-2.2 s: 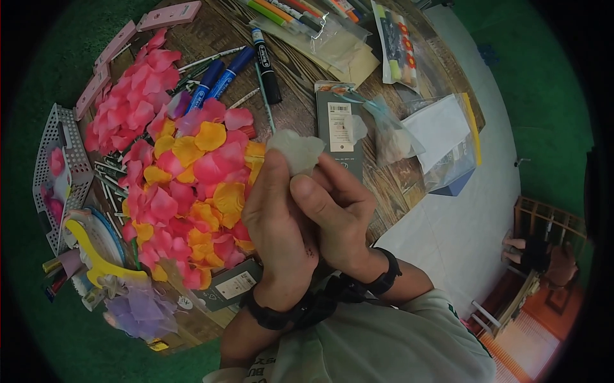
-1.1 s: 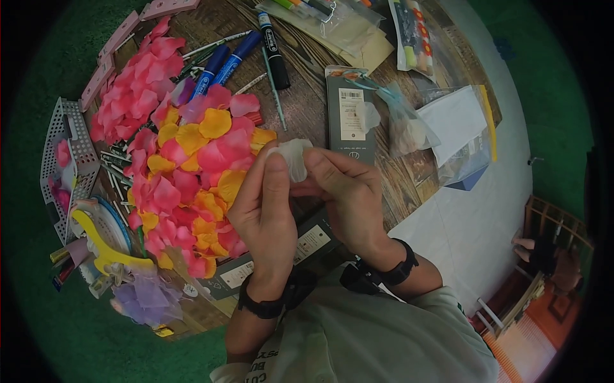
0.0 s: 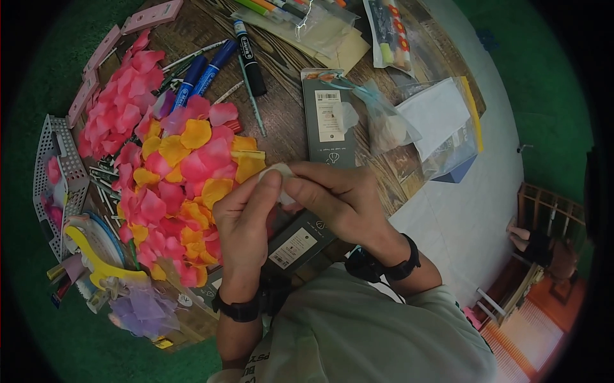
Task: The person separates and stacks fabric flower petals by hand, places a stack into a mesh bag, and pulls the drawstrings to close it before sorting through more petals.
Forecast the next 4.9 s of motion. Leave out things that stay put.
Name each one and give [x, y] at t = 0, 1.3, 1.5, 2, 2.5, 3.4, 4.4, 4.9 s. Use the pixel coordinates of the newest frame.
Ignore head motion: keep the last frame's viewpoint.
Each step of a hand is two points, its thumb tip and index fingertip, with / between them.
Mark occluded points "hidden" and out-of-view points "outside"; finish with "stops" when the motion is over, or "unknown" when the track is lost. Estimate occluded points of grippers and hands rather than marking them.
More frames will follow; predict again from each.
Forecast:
stack of white fabric petals: [280, 179] [285, 174] [290, 179] [306, 182] [407, 119] [368, 97] [260, 307] [261, 324]
light blue mesh drawstring bag: [387, 122] [387, 122] [387, 122] [387, 122] [387, 122] [387, 129] [237, 260] [211, 285]
single white fabric petal: [347, 116] [295, 176] hidden hidden hidden hidden hidden hidden
left hand: [270, 180]/[280, 168] [275, 182]/[273, 158] [284, 183]/[279, 160] [301, 192]/[287, 168] [312, 193]/[295, 171] [303, 202]/[293, 187] [234, 280]/[241, 269] [202, 308]/[185, 294]
right hand: [298, 185]/[284, 170] [308, 178]/[300, 159] [311, 179]/[300, 160] [317, 194]/[310, 162] [408, 124]/[401, 105] [384, 102]/[376, 91] [279, 301]/[257, 284] [288, 313]/[247, 315]

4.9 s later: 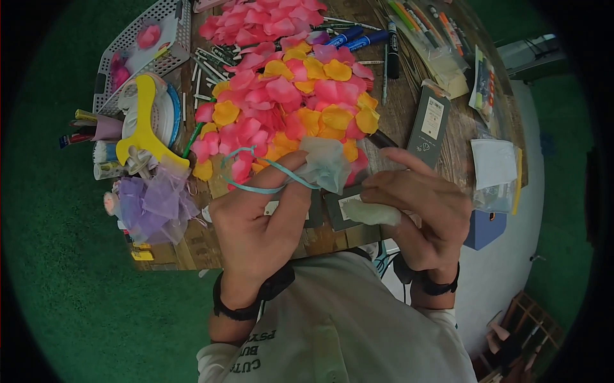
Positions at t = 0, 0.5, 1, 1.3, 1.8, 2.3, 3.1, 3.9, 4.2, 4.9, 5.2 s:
stack of white fabric petals: [370, 213] [316, 227] [307, 227] [302, 227] hidden hidden [292, 238] [270, 190] [265, 179] [265, 209] [273, 187]
light blue mesh drawstring bag: [324, 165] [299, 191] [279, 207] [283, 202] [290, 217] [276, 204] [284, 202] [256, 187] [258, 181] [255, 216] [267, 198]
left hand: [296, 184]/[296, 156] [286, 218]/[278, 184] [278, 218]/[266, 178] [239, 204]/[228, 180] [275, 236]/[274, 212] [248, 212]/[249, 187] [274, 199]/[268, 216] [271, 209]/[268, 195] [277, 220]/[269, 197] [280, 258]/[277, 221] [286, 255]/[281, 223]
right hand: [398, 212]/[377, 186] [350, 232]/[337, 216] [325, 240]/[309, 225] [326, 233]/[314, 213] [321, 248]/[306, 235] [331, 243]/[321, 219] [314, 252]/[305, 215] [304, 233]/[291, 223] [306, 216]/[302, 209] [302, 233]/[302, 236] [302, 237]/[307, 235]

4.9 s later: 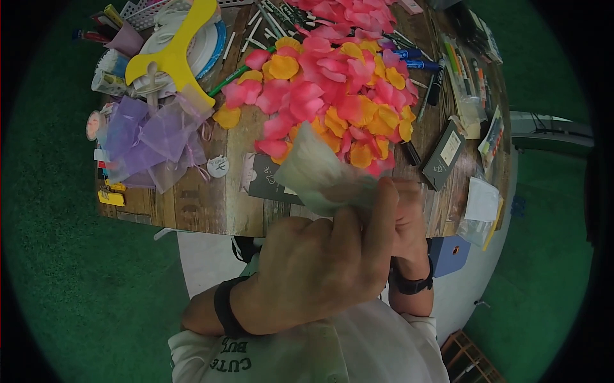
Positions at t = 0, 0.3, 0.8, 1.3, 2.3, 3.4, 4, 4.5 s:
stack of white fabric petals: [321, 174] [342, 154] [333, 151] [341, 154] [363, 163] [344, 179] [359, 155] [361, 164]
light blue mesh drawstring bag: [323, 176] [347, 161] [338, 159] [345, 160] [363, 170] [352, 181] [365, 163] [364, 173]
left hand: [346, 227]/[374, 185] [352, 225]/[376, 188] [365, 215]/[377, 175] [367, 219]/[383, 188] [342, 157]/[349, 149] [261, 131]/[259, 98] [314, 146]/[326, 109] [323, 162]/[298, 99]
right hand: [355, 208]/[356, 211] [357, 213]/[367, 210] [358, 198]/[366, 185] [360, 204]/[364, 185] [382, 199]/[408, 181] [380, 172]/[381, 128] [400, 169]/[393, 126] [398, 193]/[403, 156]

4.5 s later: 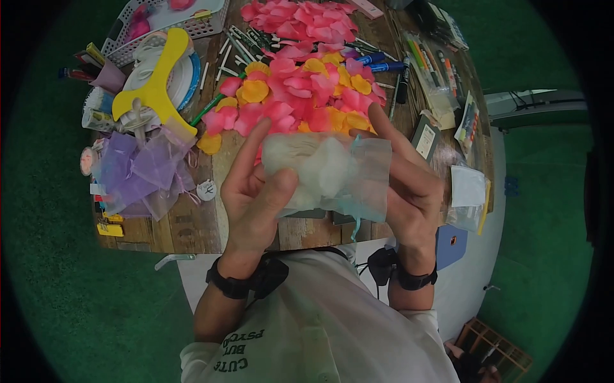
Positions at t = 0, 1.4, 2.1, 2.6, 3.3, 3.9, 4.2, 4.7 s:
stack of white fabric petals: [324, 169] [317, 162] [337, 171] [351, 147] [358, 146] [362, 150] [338, 167] [328, 171]
light blue mesh drawstring bag: [328, 176] [333, 176] [352, 176] [361, 156] [373, 153] [384, 169] [362, 185] [349, 186]
left hand: [288, 171]/[265, 120] [304, 174]/[299, 132] [314, 177]/[318, 143] [371, 216]/[364, 178] [361, 196]/[368, 181] [376, 233]/[386, 216] [286, 137]/[303, 111] [293, 142]/[320, 126]
right hand: [363, 189]/[361, 155] [336, 189]/[325, 164] [347, 179]/[349, 138] [353, 165]/[354, 133] [365, 160]/[371, 130] [375, 161]/[389, 135] [357, 179]/[365, 144] [324, 198]/[339, 144]

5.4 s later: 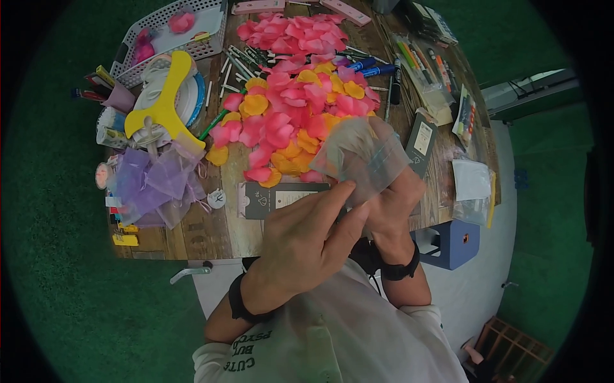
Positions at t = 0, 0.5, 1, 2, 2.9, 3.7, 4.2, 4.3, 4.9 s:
light blue mesh drawstring bag: [361, 159] [358, 161] [352, 167] [333, 223] [324, 176] [334, 153] [331, 139] [337, 141] [313, 139]
left hand: [361, 212]/[351, 183] [342, 210]/[349, 190] [343, 236]/[355, 218] [356, 266]/[357, 259] [292, 195]/[292, 181] [283, 166]/[286, 149] [281, 168]/[283, 147] [286, 166]/[284, 144] [256, 139]/[265, 121]
right hand: [350, 159]/[370, 122] [349, 162]/[368, 127] [350, 169]/[364, 133] [339, 233]/[330, 202] [361, 206]/[362, 143] [369, 161]/[359, 137] [362, 154]/[360, 118] [365, 155]/[365, 120] [346, 165]/[342, 141]

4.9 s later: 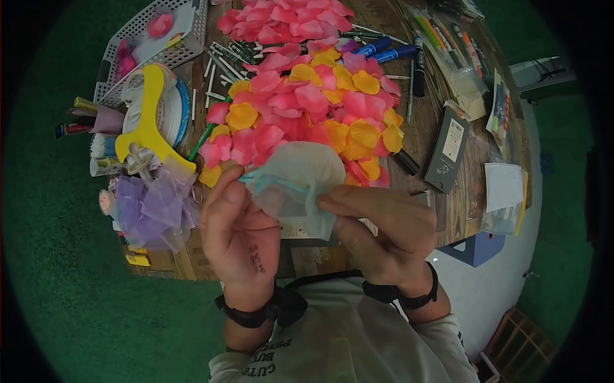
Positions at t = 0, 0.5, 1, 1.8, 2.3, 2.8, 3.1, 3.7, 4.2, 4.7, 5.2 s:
light blue mesh drawstring bag: [298, 188] [272, 197] [319, 203] [264, 240] [241, 289] [273, 272] [306, 222] [232, 170] [229, 248] [232, 277] [268, 346]
left hand: [223, 195]/[234, 164] [215, 200]/[219, 163] [213, 220]/[211, 175] [182, 256]/[194, 202] [143, 257]/[149, 216] [129, 194]/[131, 166] [180, 159]/[208, 126] [319, 279]/[339, 211] [315, 247]/[313, 204] [176, 246]/[212, 214] [219, 362]/[232, 337]
right hand: [347, 218]/[338, 191] [301, 262]/[315, 192] [371, 189]/[356, 160] [299, 257]/[298, 185] [274, 266]/[261, 252] [283, 236]/[270, 224] [311, 159]/[290, 141] [269, 264]/[246, 244] [275, 324]/[255, 299] [269, 315]/[259, 260] [264, 326]/[241, 302]

